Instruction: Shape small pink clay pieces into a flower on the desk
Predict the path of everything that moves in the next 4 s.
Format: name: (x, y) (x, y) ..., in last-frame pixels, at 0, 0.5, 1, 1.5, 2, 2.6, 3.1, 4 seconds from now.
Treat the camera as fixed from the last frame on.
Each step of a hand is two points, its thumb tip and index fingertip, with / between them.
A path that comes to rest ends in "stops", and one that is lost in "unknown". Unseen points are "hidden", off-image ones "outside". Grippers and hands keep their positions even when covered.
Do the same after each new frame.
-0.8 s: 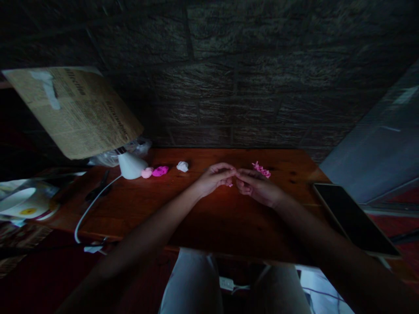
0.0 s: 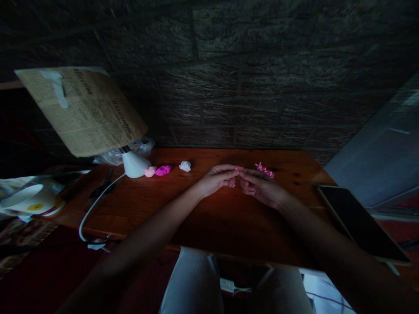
left hand: (238, 173)/(242, 169) (238, 175)/(234, 175) (239, 173)/(242, 170) (236, 169)/(242, 167) (235, 170)/(237, 170) (240, 174)/(244, 171) (238, 175)/(239, 174) (241, 177)/(244, 173)

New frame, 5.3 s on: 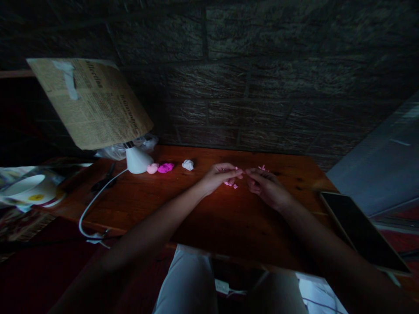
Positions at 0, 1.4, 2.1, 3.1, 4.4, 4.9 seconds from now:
small pink clay strip: (238, 169) (245, 175) stops
left hand: (242, 172)/(240, 175) (247, 178)/(245, 183) (246, 175)/(247, 180) stops
right hand: (246, 173)/(245, 175) (245, 174)/(243, 172) (245, 174)/(244, 169) (248, 173)/(245, 164) stops

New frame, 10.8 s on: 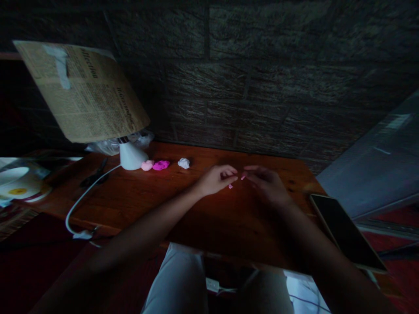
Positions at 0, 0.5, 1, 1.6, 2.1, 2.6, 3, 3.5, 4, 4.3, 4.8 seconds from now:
small pink clay strip: (243, 178) (241, 187) stops
small pink clay bit: hidden hidden (235, 173) (238, 176) (237, 178) (237, 178) (235, 181) (229, 168) (232, 181) (231, 184) hidden
left hand: (238, 179)/(239, 175) (232, 187)/(232, 188) (235, 177)/(239, 173) (238, 181)/(241, 178) (237, 181)/(242, 175) (237, 180)/(239, 182) (236, 182)/(237, 185) (227, 171)/(229, 171) (229, 184)/(233, 185) (227, 186)/(232, 188) (231, 188)/(234, 189)
right hand: (244, 175)/(243, 171) (244, 180)/(243, 186) (240, 178)/(237, 183) (239, 179)/(238, 183) (238, 179)/(236, 182) (239, 179)/(237, 184) (240, 183)/(238, 185) (239, 186)/(238, 187) (238, 179)/(233, 179) (238, 178)/(235, 177) (238, 177)/(236, 176)

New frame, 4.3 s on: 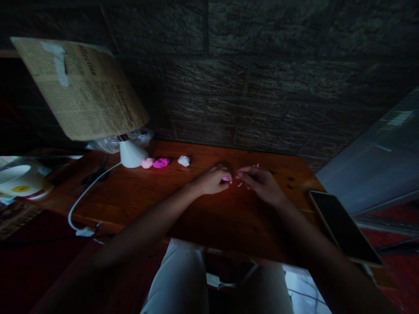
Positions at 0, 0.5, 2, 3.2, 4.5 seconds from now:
left hand: (227, 183)/(231, 185) (231, 185)/(234, 186) (236, 174)/(239, 174) (234, 171)/(236, 173) (238, 177)/(240, 175)

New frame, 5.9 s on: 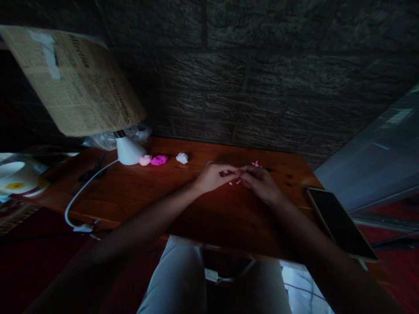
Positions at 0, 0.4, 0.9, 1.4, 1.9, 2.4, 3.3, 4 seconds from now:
tiny pink clay petal: (238, 171) (237, 171) (236, 168) (239, 168) (236, 168) (254, 158) (242, 167) (236, 171)
left hand: (236, 176)/(240, 173) (236, 176)/(240, 172) (236, 173)/(238, 169) (239, 173)/(240, 169) (237, 170)/(234, 167) (230, 165)/(228, 161) stops
right hand: (236, 173)/(236, 176) (235, 172)/(236, 176) (235, 171)/(233, 174) (239, 168)/(235, 171) (241, 166)/(236, 169) (253, 156)/(246, 165) (240, 166)/(239, 178) (236, 173)/(234, 174)

